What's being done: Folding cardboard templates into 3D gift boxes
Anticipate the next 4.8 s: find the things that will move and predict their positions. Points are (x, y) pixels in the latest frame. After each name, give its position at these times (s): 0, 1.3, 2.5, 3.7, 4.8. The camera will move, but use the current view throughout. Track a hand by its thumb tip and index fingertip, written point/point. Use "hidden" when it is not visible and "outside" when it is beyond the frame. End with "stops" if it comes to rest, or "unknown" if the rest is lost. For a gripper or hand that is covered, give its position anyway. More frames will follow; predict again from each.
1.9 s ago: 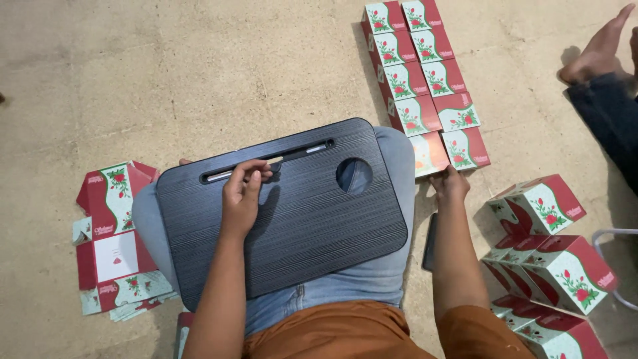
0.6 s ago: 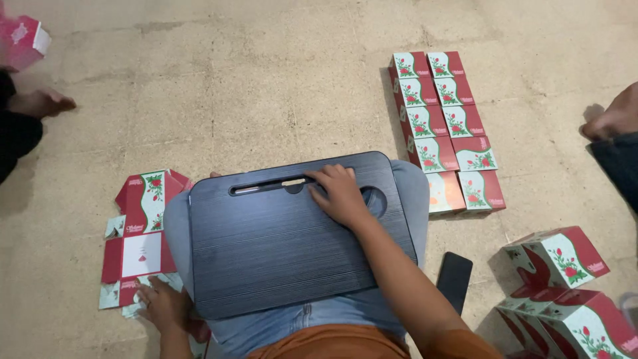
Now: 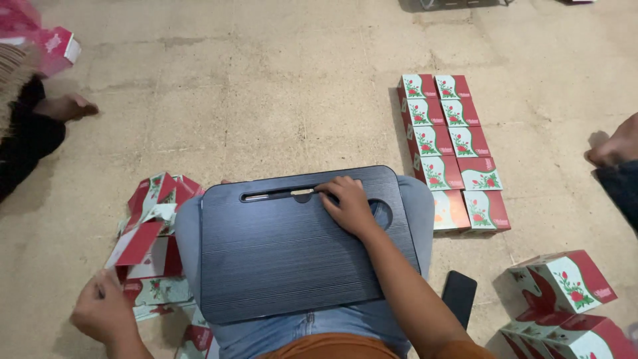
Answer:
red and mint floral cardboard box template: (143, 234) (170, 184) (308, 197) stops
left hand: (97, 273)/(110, 289) (31, 159)/(8, 93) (248, 217)/(221, 190) (254, 206)/(256, 188) (226, 220)/(220, 209)
right hand: (320, 196)/(315, 191) (320, 195)/(315, 189) (353, 173)/(368, 158) (350, 181)/(336, 177) (285, 220)/(273, 210)

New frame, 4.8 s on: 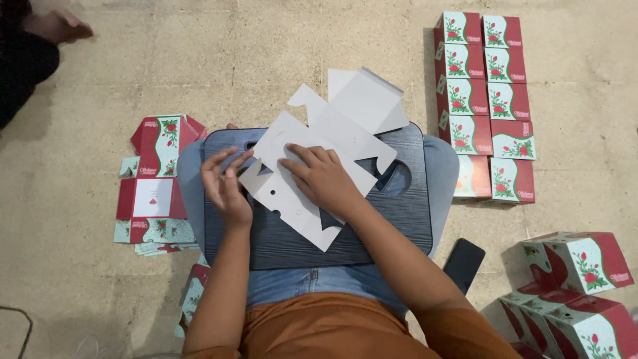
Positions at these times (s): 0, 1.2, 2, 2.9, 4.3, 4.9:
red and mint floral cardboard box template: (321, 150) (289, 149) (292, 130) stops
left hand: (229, 171)/(224, 159) (286, 183)/(271, 157) (280, 155)/(273, 136) (301, 174)/(274, 140) (291, 172)/(312, 161) (293, 171)/(310, 159)
right hand: (294, 176)/(282, 163) (339, 148)/(331, 139) (310, 165)/(310, 154) (335, 144)/(340, 127) (330, 166)/(335, 162) (323, 184)/(334, 168)

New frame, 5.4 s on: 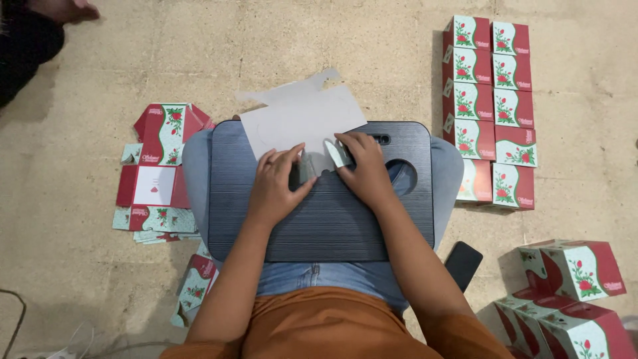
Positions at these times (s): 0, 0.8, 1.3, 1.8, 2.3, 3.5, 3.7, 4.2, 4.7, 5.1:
red and mint floral cardboard box template: (302, 125) (297, 130) (274, 138) (267, 148) (262, 153) (258, 151) (257, 151) (259, 149) stops
left hand: (315, 180)/(303, 143) (272, 197)/(295, 171) (290, 181)/(290, 170) (306, 152)/(306, 133) (293, 163)/(305, 144) (295, 169)/(303, 155) (293, 173)/(301, 155) (298, 166)/(298, 148) (303, 166)/(290, 134) (307, 168)/(290, 139)
right hand: (338, 163)/(335, 135) (367, 134)/(388, 102) (384, 124)/(411, 101) (339, 148)/(341, 131) (323, 156)/(329, 137) (320, 155)/(343, 113) (330, 147)/(347, 113) (330, 147)/(342, 118) (311, 161)/(351, 108) (322, 155)/(359, 109)

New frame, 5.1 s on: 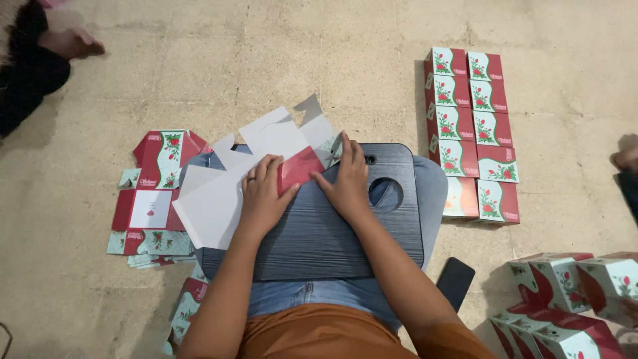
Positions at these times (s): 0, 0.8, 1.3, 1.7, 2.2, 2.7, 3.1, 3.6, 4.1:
red and mint floral cardboard box template: (257, 172) (284, 191) (285, 186) (304, 182) stops
left hand: (299, 186)/(283, 160) (272, 214)/(293, 202) (275, 199)/(251, 173) (294, 172)/(275, 143) (308, 179)/(284, 140) (308, 179)/(291, 153) (308, 179)/(291, 153) (307, 179)/(290, 152) (311, 188)/(288, 146)
right hand: (313, 174)/(346, 130) (338, 158)/(335, 153) (337, 172)/(323, 153) (315, 184)/(312, 179) (321, 167)/(333, 170) (323, 180)/(335, 177) (323, 187)/(335, 183) (321, 168)/(335, 169) (364, 152)/(362, 149)

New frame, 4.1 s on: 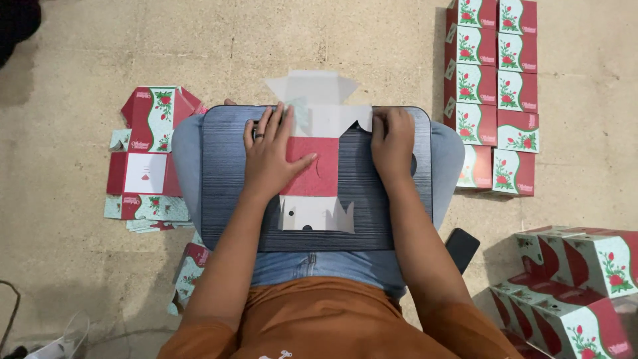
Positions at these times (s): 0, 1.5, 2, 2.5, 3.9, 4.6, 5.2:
red and mint floral cardboard box template: (313, 152) (320, 153) (320, 157) (310, 145) (275, 144) stops
left hand: (317, 157)/(292, 109) (317, 161)/(323, 128) (319, 161)/(315, 137) (296, 165)/(290, 110) (322, 146)/(322, 120) (320, 143)/(319, 107) (316, 150)/(321, 118)
right hand: (376, 117)/(375, 114) (340, 147)/(357, 145) (369, 115)/(401, 90) (369, 121)/(364, 119) (336, 134)/(355, 103) (347, 123)/(361, 102) (386, 111)/(385, 97)

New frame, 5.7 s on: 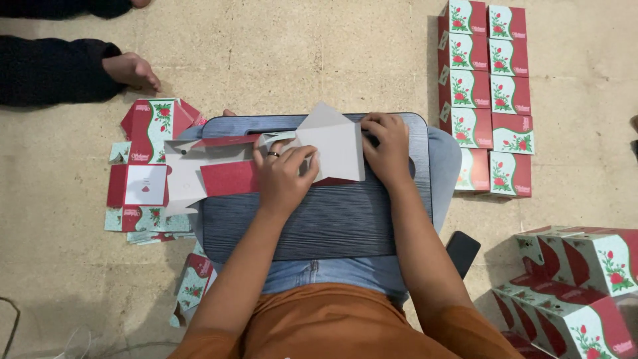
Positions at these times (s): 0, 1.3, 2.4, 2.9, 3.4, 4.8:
left hand: (314, 158)/(316, 152) (367, 194)/(368, 175) (359, 186)/(358, 178) (360, 185)/(358, 177) (359, 186)/(355, 179) (328, 185)/(335, 181)
right hand: (360, 135)/(359, 127) (349, 129)/(362, 138) (353, 156)/(367, 136) (355, 128)/(371, 130) (353, 159)/(368, 135) (337, 154)/(338, 146)

